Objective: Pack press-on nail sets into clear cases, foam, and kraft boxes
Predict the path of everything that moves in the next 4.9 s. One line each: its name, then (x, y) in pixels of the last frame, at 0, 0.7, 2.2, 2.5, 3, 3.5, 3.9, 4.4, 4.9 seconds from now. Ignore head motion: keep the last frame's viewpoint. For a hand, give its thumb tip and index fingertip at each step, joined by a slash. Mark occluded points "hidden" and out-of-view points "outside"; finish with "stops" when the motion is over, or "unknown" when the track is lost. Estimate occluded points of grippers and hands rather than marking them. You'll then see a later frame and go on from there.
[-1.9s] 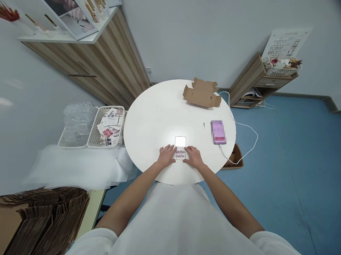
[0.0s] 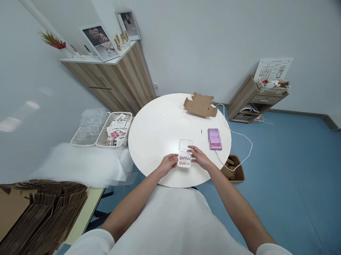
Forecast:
clear plastic case of press-on nails: (185, 157) (184, 157) (169, 153) (146, 148) (137, 140) stops
left hand: (179, 160)/(178, 157) (180, 160)/(179, 154) (165, 160)/(163, 152) (143, 153)/(140, 147) (135, 144)/(132, 139) (134, 145)/(132, 138) (133, 147)/(131, 140) (117, 166)/(118, 160) (97, 182)/(97, 175)
right hand: (192, 150)/(188, 148) (190, 156)/(188, 149) (173, 156)/(174, 153) (148, 151)/(151, 146) (136, 144)/(139, 140) (135, 144)/(141, 138) (135, 146)/(142, 138) (134, 157)/(135, 151) (110, 172)/(111, 164)

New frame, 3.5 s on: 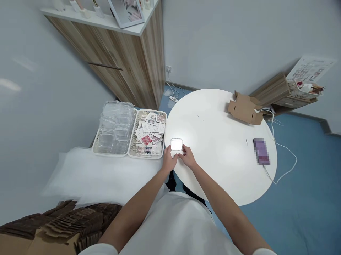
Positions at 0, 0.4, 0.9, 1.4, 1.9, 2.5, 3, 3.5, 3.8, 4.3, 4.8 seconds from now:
white foam sheet: (104, 176) (104, 176) (104, 176) (104, 176) (104, 176) (111, 177) (105, 183) (141, 172) (204, 160) (211, 154) (213, 152)
left hand: (176, 154)/(170, 145) (176, 157)/(170, 148) (167, 185)/(165, 176) (144, 203)/(138, 191) (143, 192)/(137, 182) (141, 192)/(134, 182) (134, 188)/(124, 181) (161, 175)/(154, 176) (195, 164)/(184, 158) (219, 169)/(212, 154) (210, 166)/(212, 150)
right hand: (179, 155)/(181, 145) (180, 158)/(183, 146) (186, 174)/(182, 164) (156, 190)/(153, 178) (147, 174)/(143, 164) (144, 182)/(145, 180) (141, 179)/(139, 176) (206, 168)/(202, 165) (247, 174)/(243, 170) (240, 191)/(237, 186) (226, 183)/(224, 170)

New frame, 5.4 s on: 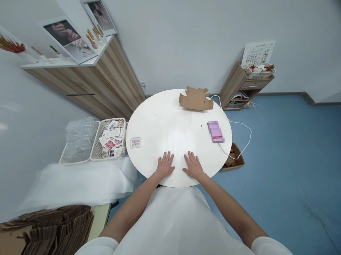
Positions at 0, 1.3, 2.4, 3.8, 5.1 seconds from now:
clear plastic case of press-on nails: (135, 142) (135, 142) (182, 159) (177, 168) (176, 170)
white foam sheet: (178, 147) (178, 147) (178, 147) (179, 152) (178, 155)
left hand: (174, 167)/(175, 156) (133, 148)/(130, 144) (175, 166)/(177, 159) (166, 177)/(170, 176) (172, 178)/(174, 172)
right hand: (183, 168)/(185, 155) (142, 149)/(144, 142) (189, 169)/(186, 160) (191, 178)/(188, 177) (182, 179)/(182, 171)

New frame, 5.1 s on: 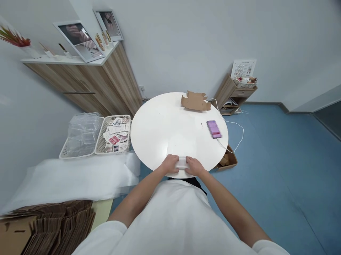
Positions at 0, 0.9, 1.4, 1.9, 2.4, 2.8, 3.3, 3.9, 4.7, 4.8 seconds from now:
white foam sheet: (180, 151) (180, 154) (181, 156) (180, 158) (180, 156) (181, 157) (181, 161) (181, 156) stops
left hand: (178, 170)/(179, 164) (172, 158)/(170, 159) (179, 167)/(183, 156) (180, 171)/(181, 167) (168, 156)/(168, 156) (176, 162)/(178, 152) (178, 169)/(180, 164) (167, 156)/(167, 157) (178, 167)/(181, 157) (177, 167)/(181, 157)
right hand: (187, 170)/(186, 164) (192, 157)/(192, 159) (185, 169)/(184, 160) (186, 172)/(186, 167) (193, 153)/(193, 153) (188, 162)/(188, 154) (186, 170)/(185, 165) (195, 154)/(195, 151) (188, 155)/(190, 152) (189, 155)/(193, 151)

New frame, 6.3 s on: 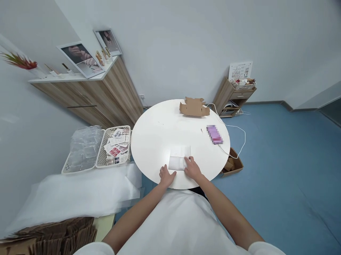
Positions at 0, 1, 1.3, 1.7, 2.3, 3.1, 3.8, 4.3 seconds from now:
white foam sheet: (179, 160) (181, 160) (180, 162) (182, 159) (181, 171) (182, 163) stops
left hand: (174, 172)/(166, 165) (183, 176)/(185, 172) (177, 172)/(181, 168) (180, 170)/(185, 163) (182, 187)/(183, 172) (179, 165)/(177, 162) (179, 165)/(181, 159) (173, 166)/(170, 162)
right hand: (187, 169)/(185, 159) (183, 165)/(181, 163) (184, 165)/(182, 162) (184, 171)/(183, 160) (185, 186)/(181, 173) (184, 167)/(186, 164) (183, 167)/(186, 156) (190, 168)/(189, 161)

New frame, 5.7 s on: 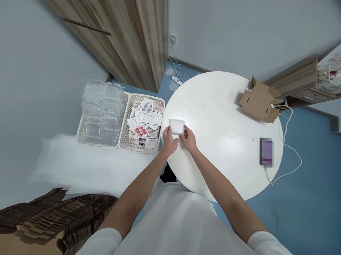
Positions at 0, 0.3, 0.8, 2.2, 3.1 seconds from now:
flat kraft box blank: (27, 247) (27, 247) (27, 247) outside outside
left hand: (176, 139)/(170, 126) (177, 142)/(168, 128) (174, 193)/(169, 181) outside outside
right hand: (182, 136)/(184, 126) (181, 142)/(190, 127) (190, 171)/(188, 158) (40, 235)/(45, 231) outside

